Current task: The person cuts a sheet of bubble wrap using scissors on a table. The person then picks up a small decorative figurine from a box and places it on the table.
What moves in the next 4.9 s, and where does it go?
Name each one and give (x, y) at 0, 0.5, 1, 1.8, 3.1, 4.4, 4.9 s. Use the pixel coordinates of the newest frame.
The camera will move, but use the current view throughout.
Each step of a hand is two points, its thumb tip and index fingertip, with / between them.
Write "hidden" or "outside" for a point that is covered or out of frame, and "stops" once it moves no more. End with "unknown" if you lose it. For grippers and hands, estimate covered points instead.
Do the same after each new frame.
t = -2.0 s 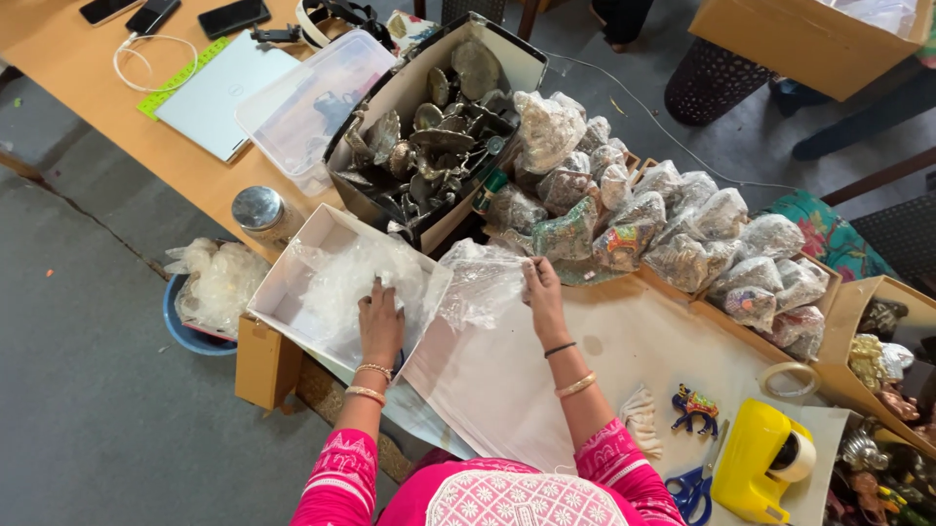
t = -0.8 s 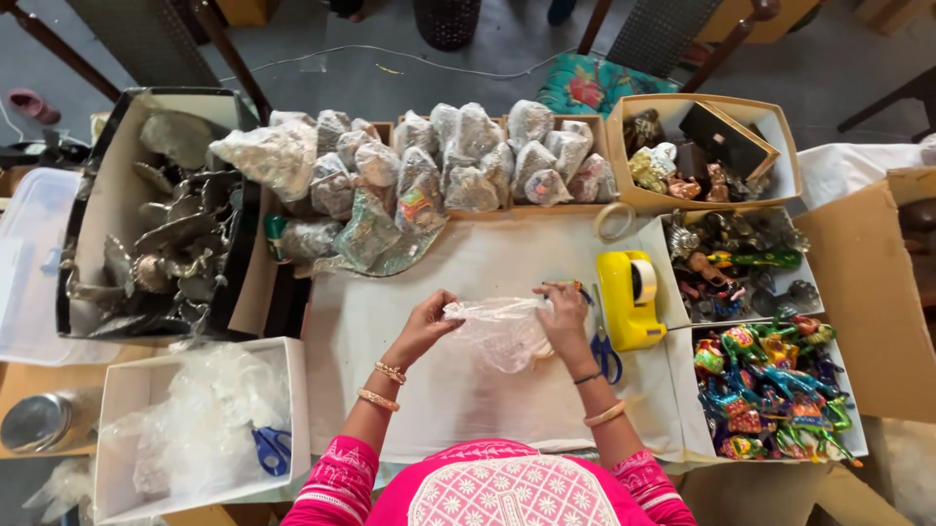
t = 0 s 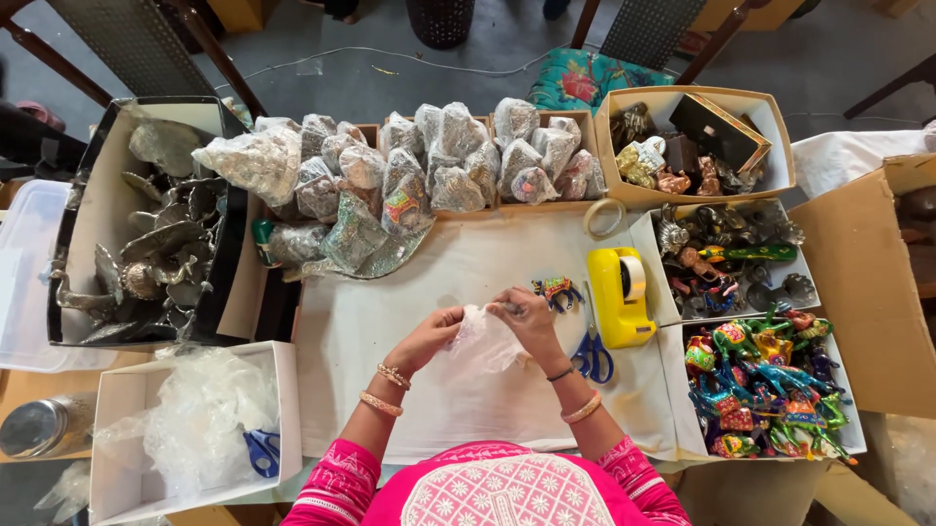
clear bubble wrap sheet: (480, 345) (488, 337) (478, 337) (480, 333) (470, 315) (469, 307) (471, 306)
white shell-shaped figurine: (523, 345) (523, 345) (523, 345) (523, 345) (523, 345) (523, 345) (574, 346)
left hand: (469, 325)/(482, 325) (441, 302)/(448, 301) (467, 311)/(463, 312) (439, 322)/(439, 324) (469, 357)/(456, 307) (472, 355)/(459, 304) (475, 352)/(459, 304)
right hand: (487, 310)/(494, 306) (503, 302)/(506, 298) (491, 306)/(493, 297) (507, 279)/(504, 279) (543, 277)/(541, 269) (521, 255)/(528, 251) (582, 357)/(580, 347)

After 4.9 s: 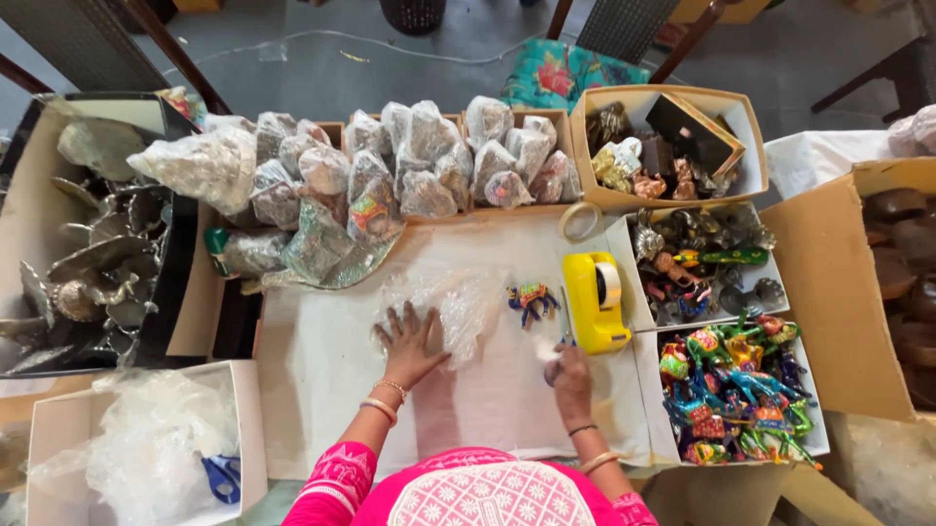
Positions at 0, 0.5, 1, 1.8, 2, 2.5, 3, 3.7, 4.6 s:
left hand: (448, 358)/(432, 310) (407, 320)/(414, 304) (422, 325)/(411, 298) (449, 350)/(442, 310) (449, 349)/(443, 310) (412, 343)/(384, 307) (437, 321)/(426, 284) (417, 321)/(397, 283) (449, 359)/(448, 316)
right hand: (556, 361)/(555, 350) (483, 360)/(492, 338) (495, 341)/(499, 336) (517, 321)/(516, 315) (508, 306)/(511, 300) (455, 326)/(464, 288) (458, 327)/(464, 291) (477, 320)/(476, 298) (561, 386)/(571, 367)

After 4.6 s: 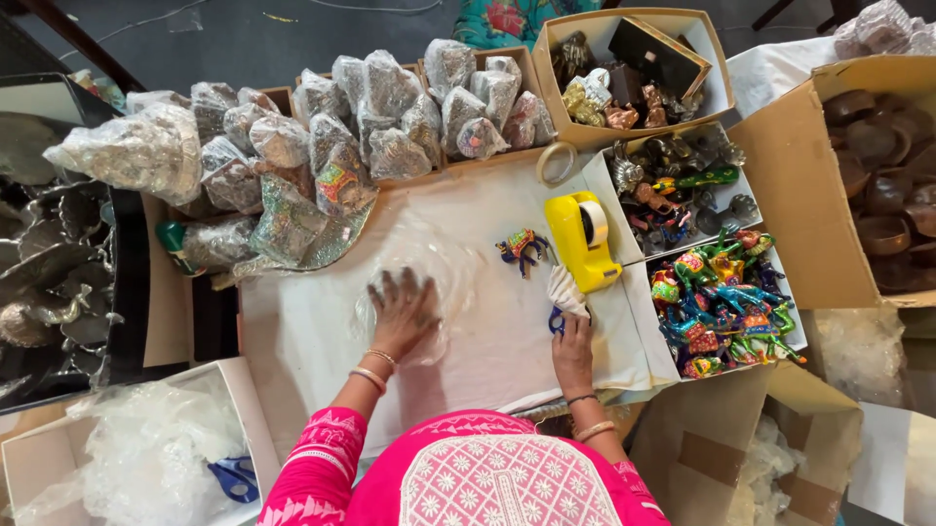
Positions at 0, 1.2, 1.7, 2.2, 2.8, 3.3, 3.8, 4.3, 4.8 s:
blue-handled scissors: (560, 317) (494, 354) (473, 336) (478, 339) (465, 301) (469, 304) (475, 306) (487, 307) (502, 368)
left hand: (441, 324)/(433, 282) (457, 318)/(442, 279) stops
right hand: (556, 333)/(564, 313) (488, 379)/(503, 368) (463, 355)/(485, 350) (471, 352)/(482, 357) (456, 317)/(475, 317) (463, 315)/(474, 322) (464, 318)/(479, 322) (479, 323)/(489, 326) (500, 386)/(504, 394)

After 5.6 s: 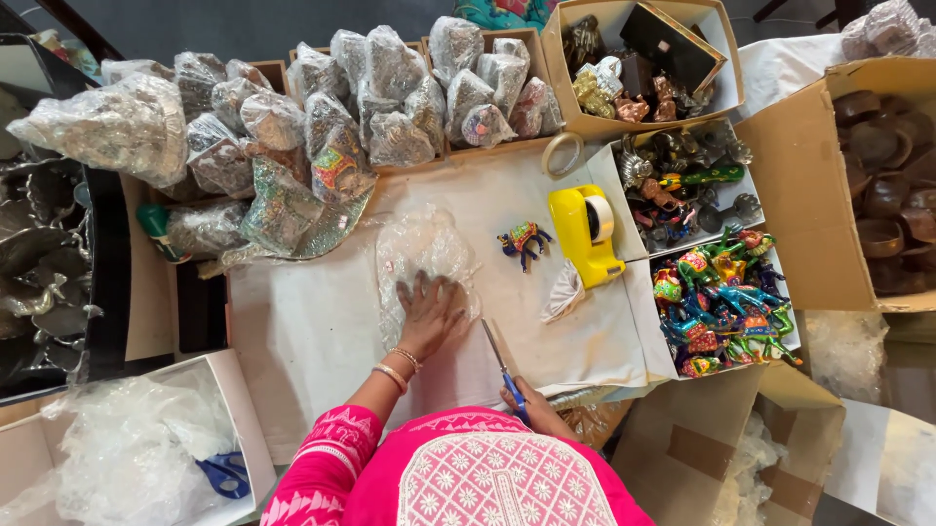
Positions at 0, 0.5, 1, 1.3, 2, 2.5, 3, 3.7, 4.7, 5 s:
blue-handled scissors: (505, 373) (489, 357) (487, 351) (490, 357) (488, 352) (488, 354) (489, 355) (490, 356) (485, 343) (484, 341)
right hand: (502, 388)/(511, 396) (482, 373)/(494, 382) (477, 369)/(490, 375) (482, 370)/(496, 377) (478, 365)/(494, 378) (480, 367)/(497, 379) (479, 370)/(492, 380) (484, 369)/(492, 382) (477, 354)/(490, 368) (476, 354)/(485, 367)

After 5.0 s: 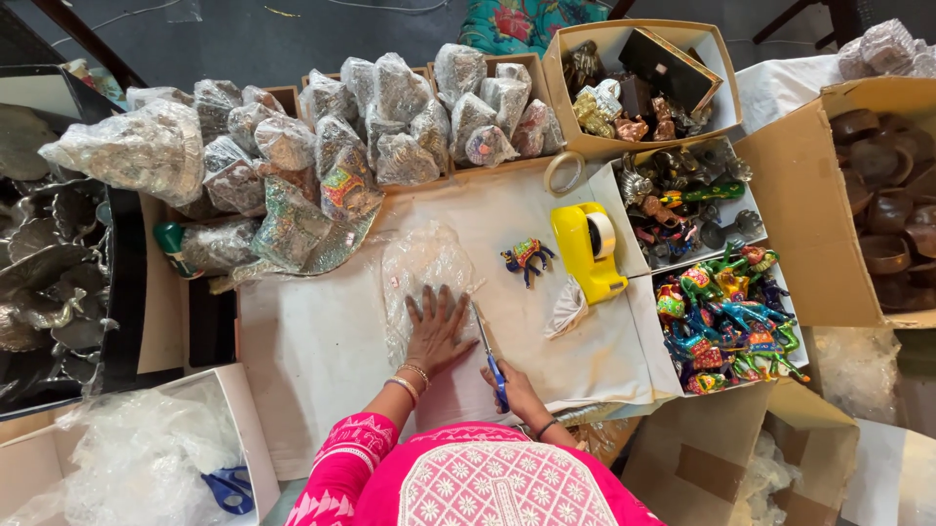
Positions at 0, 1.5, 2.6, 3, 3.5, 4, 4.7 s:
blue-handled scissors: (490, 355) (486, 320) (484, 319) (483, 312) (479, 302) (482, 305) (487, 311)
right hand: (482, 368)/(491, 381) (476, 327)/(486, 341) (474, 334)/(489, 341) (472, 321)/(485, 333) (468, 312)/(479, 323) (472, 316)/(485, 327) (479, 320)/(493, 333)

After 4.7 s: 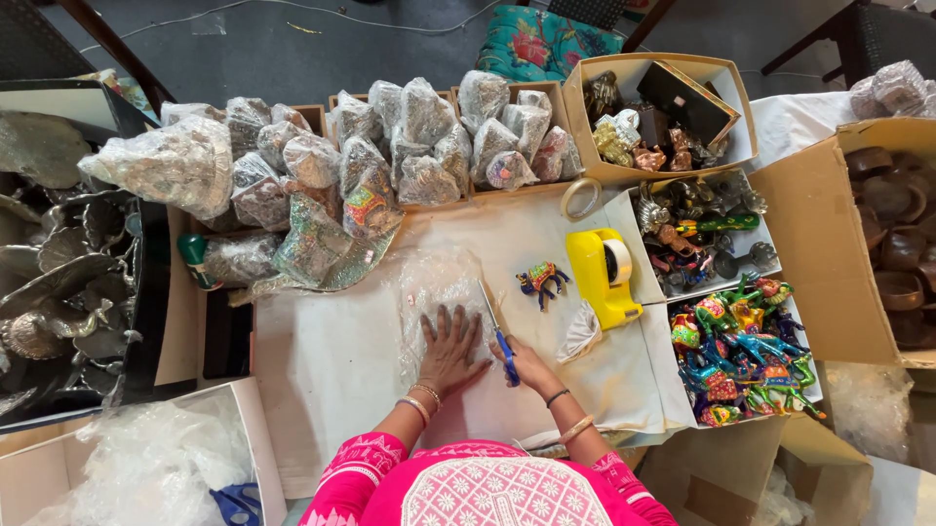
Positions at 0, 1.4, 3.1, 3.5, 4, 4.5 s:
blue-handled scissors: (499, 333) (502, 339) (499, 333) (499, 328) (493, 310) (491, 313)
right hand: (491, 343)/(503, 356) (493, 352)/(506, 362) (491, 344)/(498, 356) (491, 336)/(498, 348) (485, 318)/(491, 329) (483, 321)/(492, 333)

